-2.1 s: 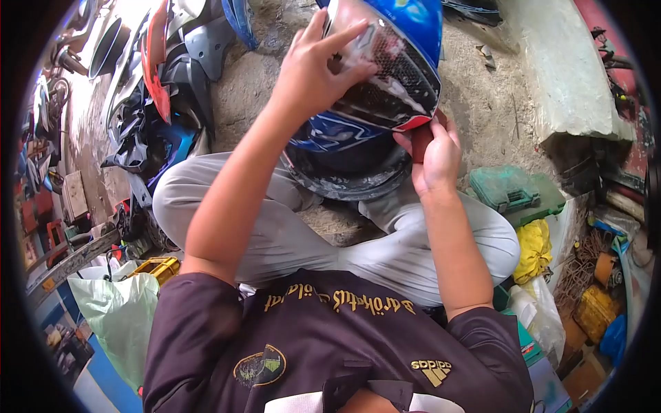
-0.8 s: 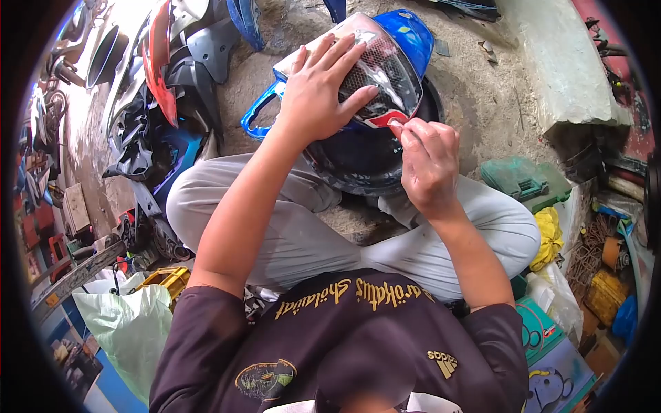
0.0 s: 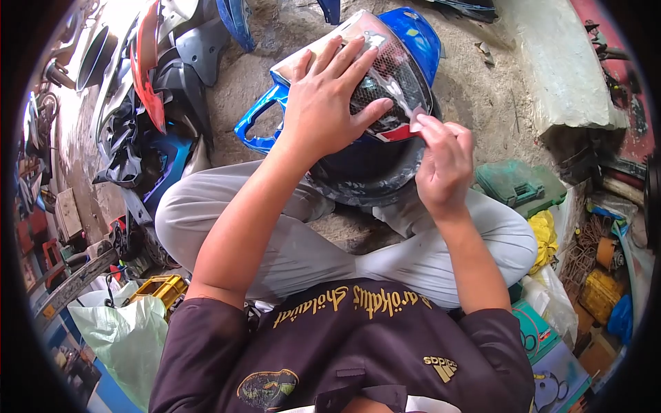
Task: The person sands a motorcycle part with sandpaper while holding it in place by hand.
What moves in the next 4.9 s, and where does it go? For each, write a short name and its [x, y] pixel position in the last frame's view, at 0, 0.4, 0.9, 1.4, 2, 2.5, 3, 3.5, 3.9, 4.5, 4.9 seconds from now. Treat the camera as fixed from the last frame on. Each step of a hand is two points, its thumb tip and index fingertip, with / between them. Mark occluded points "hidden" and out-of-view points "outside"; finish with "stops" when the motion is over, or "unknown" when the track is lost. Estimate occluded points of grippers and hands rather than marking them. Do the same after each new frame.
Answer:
reddish-brown sandpaper piece: [417, 119] [385, 137] [386, 148] [399, 133] [381, 147] [384, 147] [387, 143] [398, 130] [384, 135] [416, 117] [391, 137]
right hand: [425, 141]/[417, 124] [398, 161]/[383, 147] [399, 160]/[388, 141] [401, 153]/[396, 134] [392, 158]/[387, 139] [388, 157]/[382, 139] [390, 154]/[387, 137] [403, 148]/[396, 132] [401, 146]/[397, 130] [416, 133]/[415, 115] [391, 147]/[389, 136]

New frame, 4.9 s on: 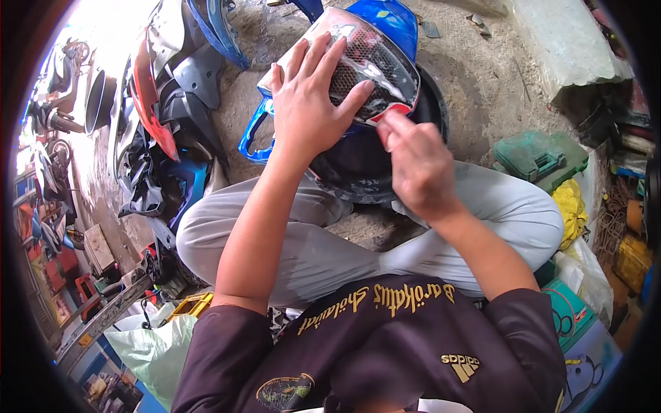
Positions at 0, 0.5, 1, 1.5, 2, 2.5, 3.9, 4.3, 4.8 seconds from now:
reddish-brown sandpaper piece: [384, 130] [404, 105] [404, 101] [385, 117] [375, 133] [390, 113] [385, 124] [414, 108] [397, 114]
right hand: [387, 139]/[382, 129] [401, 122]/[395, 105] [406, 115]/[401, 97] [392, 134]/[384, 117] [379, 141]/[373, 129] [396, 126]/[388, 115] [395, 139]/[380, 119] [411, 117]/[407, 106] [407, 126]/[398, 116]

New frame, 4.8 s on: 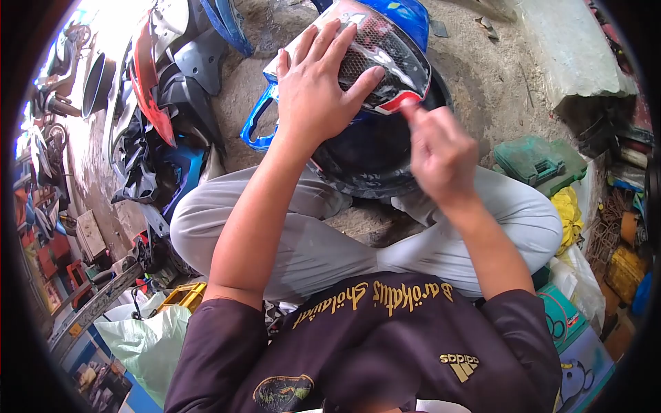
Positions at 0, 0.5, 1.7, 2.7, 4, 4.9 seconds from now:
reddish-brown sandpaper piece: [409, 108] [399, 115] [428, 98] [409, 109] [407, 112] [427, 119]
right hand: [418, 121]/[410, 111] [413, 126]/[402, 107] [431, 108]/[421, 90] [408, 119]/[403, 104] [405, 120]/[405, 105] [427, 98]/[419, 114]

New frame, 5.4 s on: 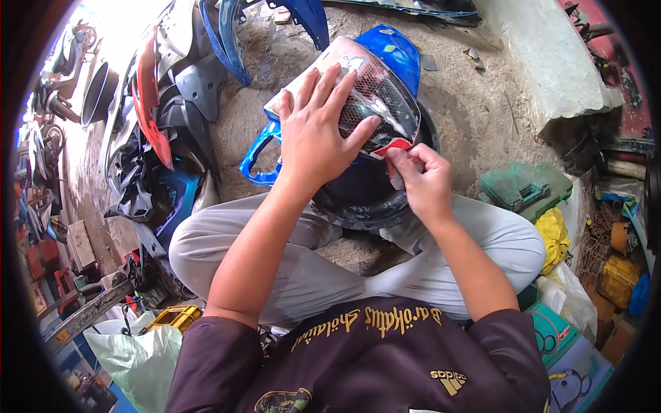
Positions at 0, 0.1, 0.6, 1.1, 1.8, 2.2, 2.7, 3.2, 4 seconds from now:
reddish-brown sandpaper piece: [395, 170] [405, 165] [407, 161] [391, 169] [389, 165] [403, 158] [381, 173] [401, 159] [414, 153]
right hand: [396, 144]/[402, 168] [403, 140]/[408, 164] [409, 136]/[411, 162] [391, 148]/[397, 172] [391, 145]/[390, 168] [401, 136]/[402, 160] [380, 152]/[378, 169] [402, 139]/[397, 161] [414, 131]/[403, 152]

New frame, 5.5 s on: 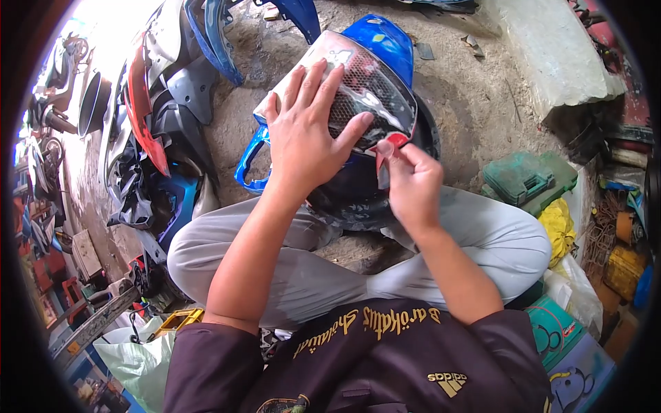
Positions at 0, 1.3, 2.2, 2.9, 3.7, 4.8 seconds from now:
reddish-brown sandpaper piece: [383, 165] [402, 153] [399, 147] [397, 138] [419, 132] [410, 136]
right hand: [387, 142]/[384, 158] [396, 139]/[401, 151] [415, 144]/[409, 139] [412, 151]/[387, 137] [405, 149]/[406, 131] [405, 150]/[404, 142]

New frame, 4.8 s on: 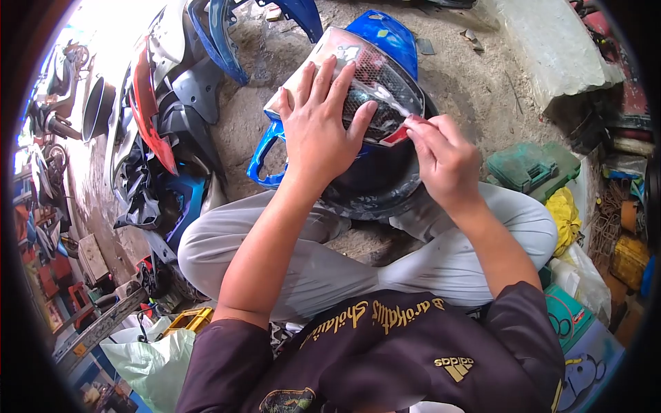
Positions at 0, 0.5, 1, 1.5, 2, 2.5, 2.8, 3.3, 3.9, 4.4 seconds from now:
reddish-brown sandpaper piece: [415, 122] [407, 126] [382, 150] [411, 125] [419, 120] [408, 127] [413, 121] [403, 127] [404, 127] [428, 112]
right hand: [411, 136]/[410, 128] [406, 140]/[403, 130] [385, 162]/[382, 154] [408, 136]/[407, 128] [416, 134]/[416, 128] [409, 141]/[407, 133] [415, 136]/[411, 128] [408, 140]/[407, 132] [409, 136]/[406, 129] [413, 116]/[421, 93]

